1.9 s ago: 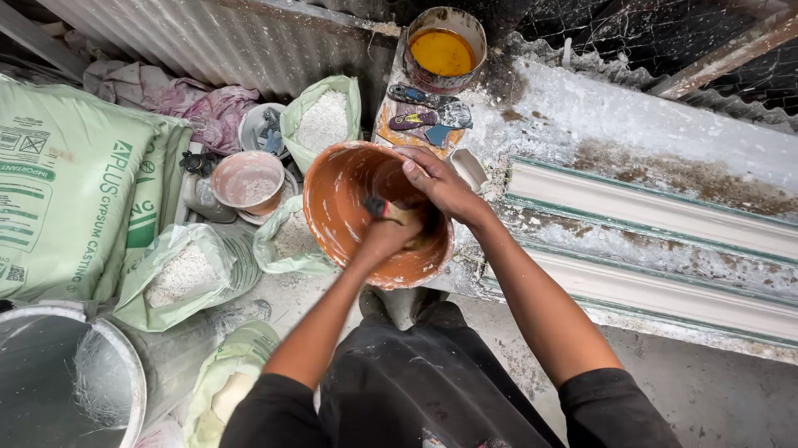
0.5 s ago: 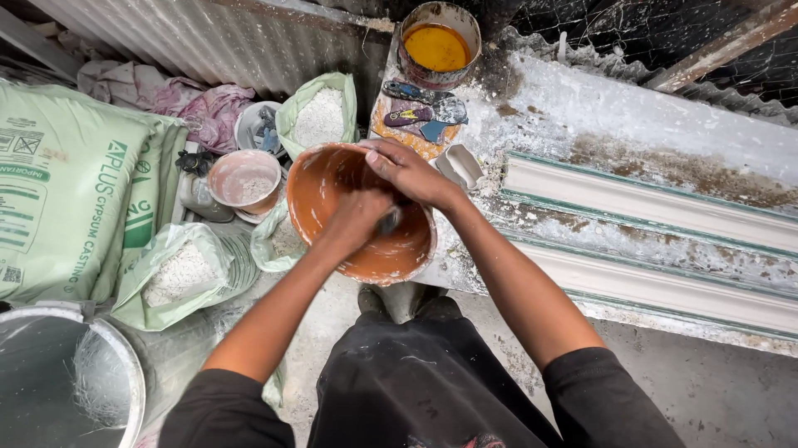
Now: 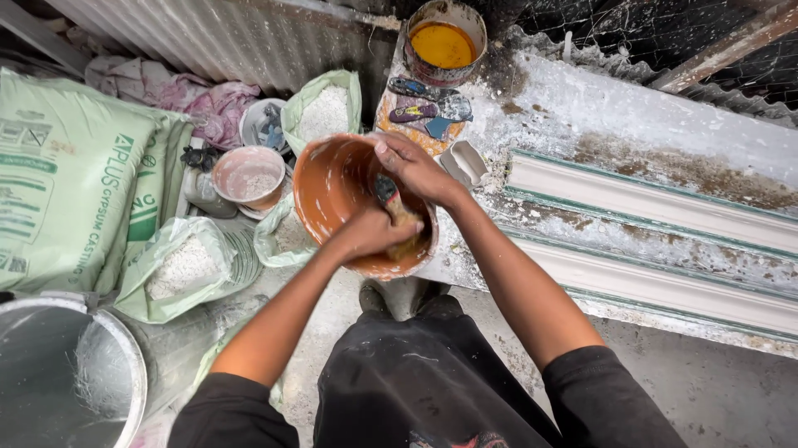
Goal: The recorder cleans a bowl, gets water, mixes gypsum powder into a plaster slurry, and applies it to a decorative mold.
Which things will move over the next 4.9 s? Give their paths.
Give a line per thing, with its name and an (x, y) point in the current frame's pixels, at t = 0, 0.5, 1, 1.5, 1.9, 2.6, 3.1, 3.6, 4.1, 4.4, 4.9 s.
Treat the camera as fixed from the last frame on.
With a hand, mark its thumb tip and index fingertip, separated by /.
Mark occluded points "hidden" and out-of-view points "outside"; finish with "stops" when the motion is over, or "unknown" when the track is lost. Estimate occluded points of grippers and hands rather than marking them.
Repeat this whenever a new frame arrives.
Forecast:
orange plastic bowl: (364, 207) (377, 214) (381, 212) (378, 213) (381, 208) (415, 197) (440, 208) (442, 197) (447, 202) (429, 203) (521, 293)
wooden-handled paintbrush: (398, 212) (370, 209) (363, 189) (394, 222) (375, 188) (420, 193) outside (460, 22) stops
left hand: (415, 229)/(399, 231) (372, 234)/(364, 242) (391, 189)/(391, 198) (380, 208)/(380, 209) (406, 193)/(405, 184) (446, 201)/(438, 198) outside (449, 27)/(444, 33) outside (387, 37)/(376, 25) (466, 213)/(476, 217)
right hand: (377, 146)/(361, 139) (406, 164)/(392, 152) (415, 180)/(403, 164) (393, 174)/(379, 161) (401, 163)/(388, 150) (473, 170)/(464, 148) (476, 196)/(470, 169) (482, 192)/(471, 166) (479, 193)/(472, 161) (478, 212)/(485, 163) (572, 337)/(580, 306)

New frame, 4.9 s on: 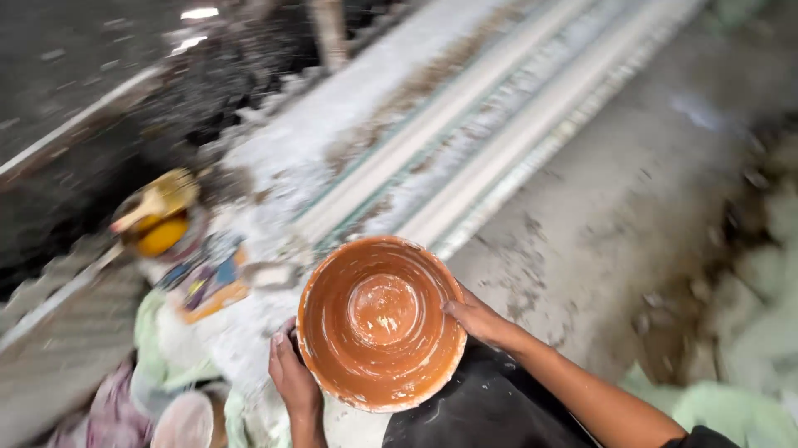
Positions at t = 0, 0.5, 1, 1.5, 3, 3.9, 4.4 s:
orange plastic bowl: (382, 324) (583, 310) (751, 246) outside outside outside outside
left hand: (277, 335)/(296, 318) (538, 258)/(531, 258) (721, 209)/(692, 205) outside outside outside outside
right hand: (443, 305)/(431, 273) (631, 343)/(628, 332) (792, 290)/(783, 281) outside outside outside outside

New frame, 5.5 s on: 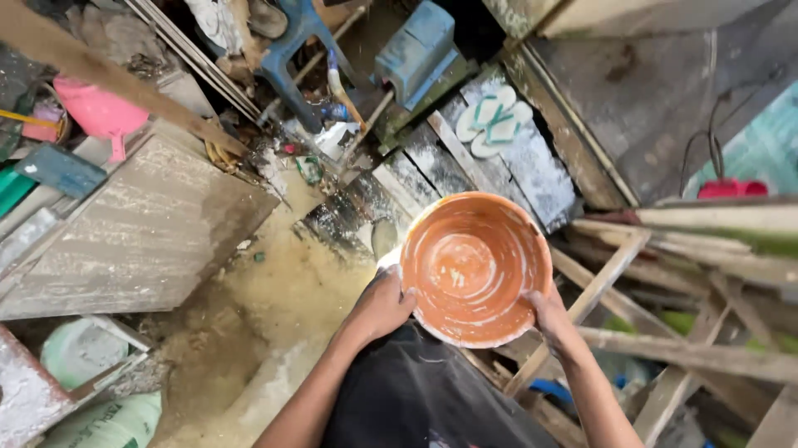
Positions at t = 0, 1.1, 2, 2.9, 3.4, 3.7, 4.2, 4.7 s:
orange plastic bowl: (475, 270) (484, 105) (314, 212) (299, 142) (326, 213) (294, 242) (278, 232) (277, 235)
left hand: (412, 291)/(408, 272) (476, 191)/(443, 197) (322, 297)/(314, 303) (343, 211)/(314, 237) (352, 236)/(343, 237) (321, 243)/(318, 249) (301, 241)/(296, 247) (229, 229)/(225, 230)
right hand: (525, 294)/(528, 267) (532, 66)/(516, 70) (356, 151)/(340, 145) (312, 83)/(266, 70) (320, 172)/(320, 171) (310, 199)/(301, 195) (302, 213)/(295, 215) (293, 187)/(282, 191)

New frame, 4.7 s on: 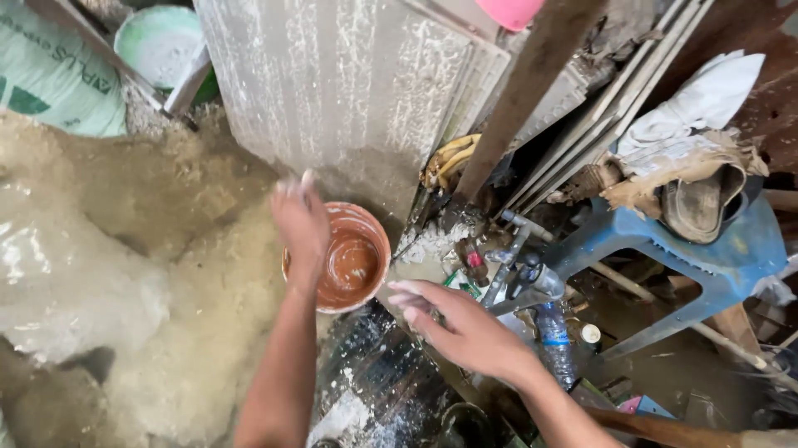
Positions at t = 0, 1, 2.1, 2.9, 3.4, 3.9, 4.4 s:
pink plastic water dipper: (511, 11) (366, 235) (466, 251) (460, 250) stops
black tap handle: (529, 268) hidden (510, 260) (517, 258) stops
left hand: (310, 185)/(311, 180) (339, 296)/(348, 292) (461, 299)/(458, 306) (453, 290)/(459, 299) stops
right hand: (405, 311)/(393, 282) (528, 276)/(525, 250) (496, 261)/(504, 249) (505, 257)/(514, 245) stops

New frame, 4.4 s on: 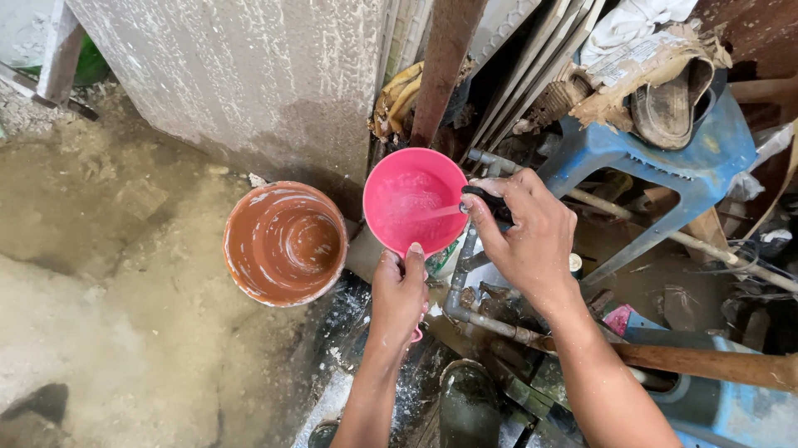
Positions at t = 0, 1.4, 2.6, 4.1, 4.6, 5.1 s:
left hand: (416, 245)/(424, 254) (400, 244)/(409, 263) (401, 245)/(408, 269) (401, 249)/(410, 271) stops
right hand: (466, 201)/(480, 183) (467, 200)/(482, 183) (484, 189)/(483, 185) (509, 196)/(481, 180) stops

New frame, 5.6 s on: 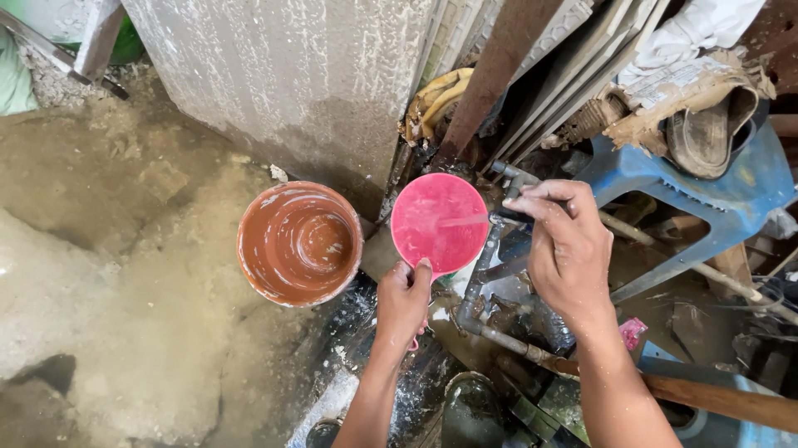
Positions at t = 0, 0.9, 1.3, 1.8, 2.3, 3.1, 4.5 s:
orange plastic bowl: (301, 244) (301, 244) (319, 233) (337, 227) (333, 228) (314, 247) (314, 247)
pink plastic water dipper: (439, 224) (313, 246) (276, 271) (247, 281) (233, 278) (286, 251) (474, 221)
black tap handle: (515, 214) (544, 230) (544, 230) (544, 230) (544, 230) (544, 230) (520, 216)
left hand: (426, 261)/(428, 285) (311, 284)/(321, 299) (285, 302)/(291, 319) (264, 307)/(262, 321) (263, 308)/(258, 315) (313, 289)/(298, 280) (460, 268)/(448, 276)
right hand: (543, 216)/(516, 202) (395, 282)/(388, 277) (354, 256)/(363, 264) (377, 243)/(376, 256) (371, 243)/(372, 262) (379, 277)/(387, 238) (521, 226)/(551, 224)

